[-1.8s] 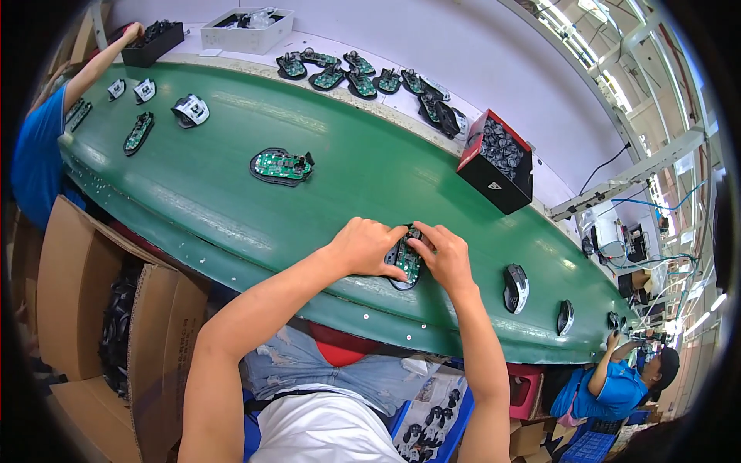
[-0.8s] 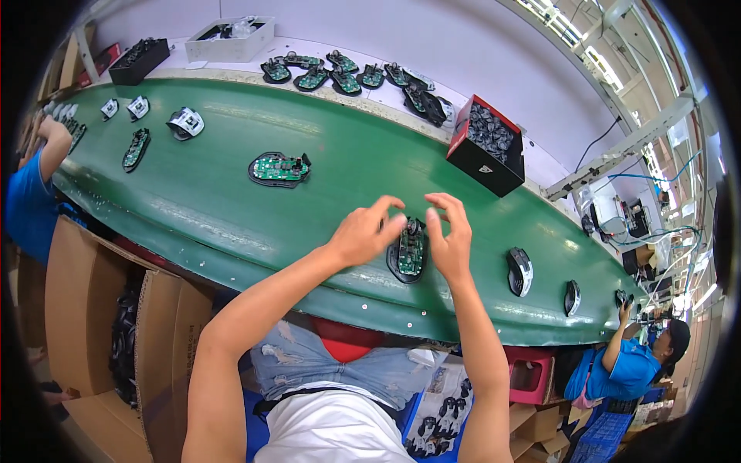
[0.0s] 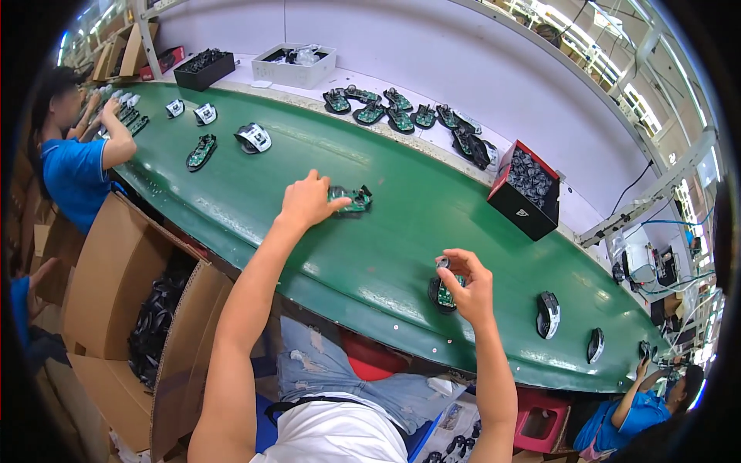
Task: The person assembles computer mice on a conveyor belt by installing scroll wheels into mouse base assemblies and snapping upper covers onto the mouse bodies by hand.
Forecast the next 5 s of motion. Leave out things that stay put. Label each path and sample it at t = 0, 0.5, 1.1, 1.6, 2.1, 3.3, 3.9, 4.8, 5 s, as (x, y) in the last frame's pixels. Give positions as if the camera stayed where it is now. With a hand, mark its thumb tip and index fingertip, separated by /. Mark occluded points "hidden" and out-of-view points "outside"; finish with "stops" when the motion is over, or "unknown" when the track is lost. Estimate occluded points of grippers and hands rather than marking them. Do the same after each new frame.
black mouse base with green circuit board: (347, 200) (389, 241) (389, 245) (393, 244) (397, 248) (407, 251) (421, 254) stops
black and silver mouse cover: (252, 138) (252, 138) (252, 138) (252, 138) (252, 138) (252, 138) (252, 138) (313, 175) (351, 206)
small scroll wheel: (442, 263) (422, 239) (395, 223) (415, 223) (408, 224) hidden (423, 236) stops
left hand: (347, 204)/(325, 189) (393, 260)/(381, 210) (399, 265)/(389, 212) (402, 265)/(391, 214) (405, 267)/(395, 216) (411, 267)/(403, 220) (413, 258)/(420, 255) (315, 179)/(311, 160) (345, 220)/(348, 203)
right hand: (439, 270)/(445, 255) (418, 248)/(425, 231) (397, 228)/(399, 214) (415, 224)/(412, 209) (409, 230)/(413, 210) (409, 235)/(414, 202) (421, 307)/(425, 287) (481, 314)/(478, 306) (423, 295)/(426, 277)

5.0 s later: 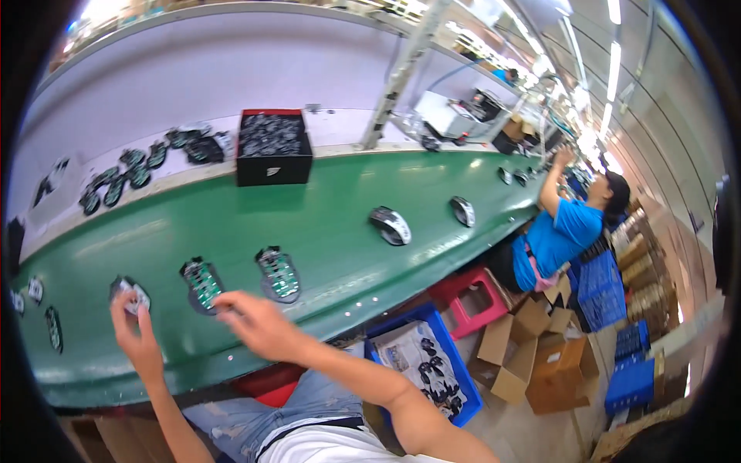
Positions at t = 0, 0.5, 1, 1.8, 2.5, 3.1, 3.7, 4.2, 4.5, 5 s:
black and silver mouse cover: (131, 295) (135, 296) (140, 296) (268, 266) (269, 267) (289, 270) stops
left hand: (138, 309)/(132, 293) (107, 351)/(116, 350) (121, 357)/(131, 362) (138, 354)/(150, 362) (137, 360)/(148, 364) (138, 351)/(150, 358) (138, 349)/(148, 352) (147, 346)/(163, 339) (174, 341)/(202, 322) (223, 340)/(217, 325)
right hand: (225, 319)/(214, 303) (120, 334)/(107, 301) (162, 311)/(146, 290) (285, 271)/(282, 248) (289, 273)/(280, 250) (287, 247)/(282, 231) (294, 235)/(291, 224) (237, 317)/(229, 297) (215, 366)/(198, 349) (247, 290)/(240, 268)

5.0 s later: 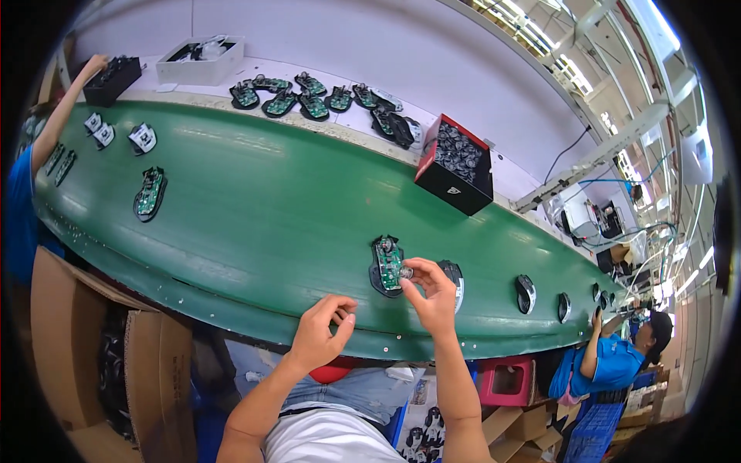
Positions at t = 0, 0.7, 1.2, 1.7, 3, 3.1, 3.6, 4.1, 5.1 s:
black mouse base with green circuit board: (387, 266) (387, 266) (387, 266) (387, 266) (387, 266) (387, 266) hidden hidden (396, 330)
black and silver mouse cover: (142, 138) (142, 138) (142, 138) (149, 132) (434, 267) (416, 263) (411, 259) (417, 263) (402, 321)
small scroll wheel: (406, 273) (351, 302) hidden hidden hidden hidden hidden hidden hidden
left hand: (351, 317)/(351, 300) (357, 311)/(346, 296) (224, 112)/(228, 118) (168, 131)/(138, 141) (391, 330)/(389, 302) (375, 323)/(373, 303) (377, 326)/(373, 316) (381, 333)/(378, 325) (403, 344)/(387, 320)
right hand: (400, 285)/(406, 262) (352, 314)/(354, 295) (353, 313)/(354, 288) (347, 318)/(352, 302) (427, 267)/(441, 243) (416, 263)/(429, 240) (415, 261)/(420, 239) (420, 262)/(422, 242) (450, 322)/(438, 285)

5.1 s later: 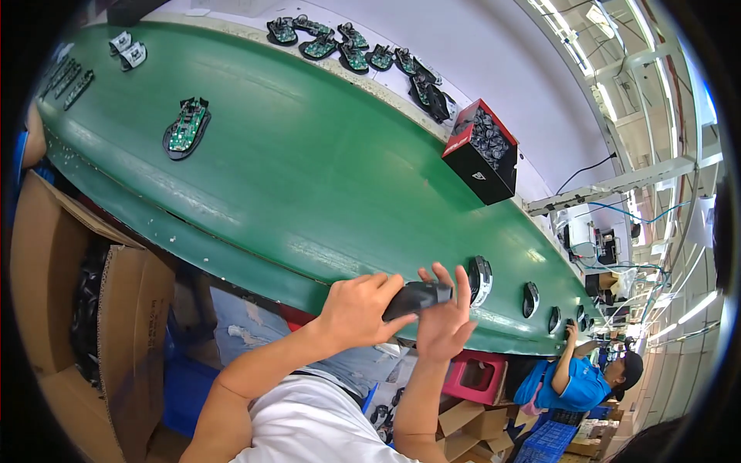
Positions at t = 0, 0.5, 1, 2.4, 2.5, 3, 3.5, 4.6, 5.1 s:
black mouse base with green circuit board: (411, 306) (418, 322) hidden hidden hidden hidden hidden hidden hidden
black and silver mouse cover: (415, 297) (421, 308) (424, 255) (443, 262) (443, 262) (445, 262) (446, 264) (463, 285) (463, 285)
small scroll wheel: hidden hidden hidden (372, 315) (371, 315) (370, 313) (371, 314) (375, 314) (390, 306)
left hand: (410, 321)/(398, 292) (391, 317)/(402, 289) (394, 280)/(403, 265) (362, 308)/(367, 307) (361, 308)/(366, 307) (360, 306)/(365, 305) (361, 307)/(367, 306) (368, 308)/(372, 308) (380, 292)/(385, 283)
right hand: (464, 307)/(455, 267) (408, 327)/(430, 304) (427, 245)/(431, 230) (419, 266)/(432, 244) (419, 265)/(430, 244) (421, 266)/(433, 246) (426, 268)/(437, 248) (483, 283)/(492, 269) (497, 284)/(508, 272)

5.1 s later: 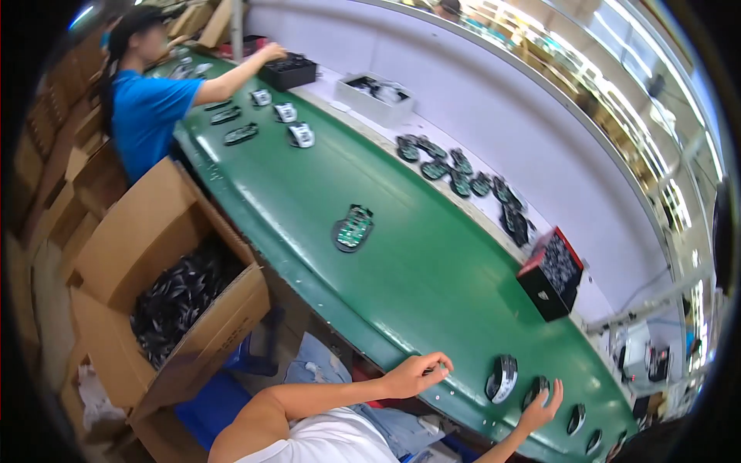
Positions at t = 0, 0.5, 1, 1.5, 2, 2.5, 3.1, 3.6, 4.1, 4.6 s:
black mouse base with green circuit board: (353, 228) (353, 228) (407, 286) (449, 346) (453, 343) (482, 330) stops
black and silver mouse cover: (537, 392) (556, 396) stops
assembled black and silver mouse: hidden hidden hidden hidden hidden (589, 374) (577, 368) (467, 346) (436, 338) (448, 344)
small scroll wheel: (468, 380) (478, 377) (489, 374) (471, 333) (477, 327) (483, 320) stops
left hand: (443, 373)/(449, 368) (439, 342)/(446, 330) (398, 304)/(405, 267) (428, 368)/(439, 318) (429, 370)/(441, 322) (416, 347)/(431, 309) (430, 349)/(439, 319) (441, 318)/(472, 336) (393, 305)/(452, 319) (423, 374)/(441, 317)
right hand: (543, 390)/(555, 380) (457, 369)/(460, 359) (455, 376)/(472, 367) (450, 343)/(459, 329) (446, 341)/(453, 325) (515, 369)/(529, 351) (581, 368)/(594, 363) (454, 371)/(484, 330) (426, 370)/(456, 330) (430, 368)/(460, 332)

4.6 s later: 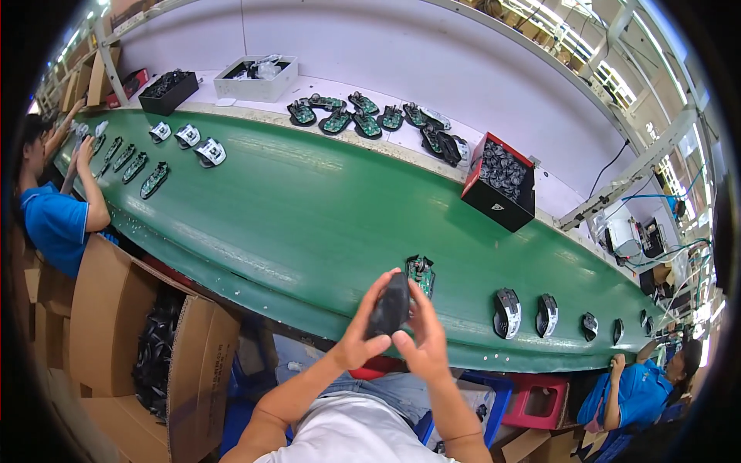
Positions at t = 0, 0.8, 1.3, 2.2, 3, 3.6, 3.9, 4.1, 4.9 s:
assembled black and silver mouse: (390, 307) (416, 331) (419, 344) (428, 337) (431, 328) (437, 320) (440, 320) (438, 320) (437, 344)
left hand: (388, 341)/(384, 274) (406, 339)/(410, 298) (410, 355)/(416, 315) (395, 326)/(398, 302) (421, 331)/(424, 297) (431, 312)/(431, 285) (434, 314)/(431, 287) (429, 313)/(426, 286) (380, 369)/(409, 319)
right hand: (393, 332)/(412, 282) (410, 345)/(421, 305) (419, 353)/(421, 318) (427, 341)/(431, 312) (432, 326)/(432, 306) (439, 328)/(439, 302) (446, 328)/(443, 304) (444, 326)/(441, 303) (399, 361)/(441, 320)

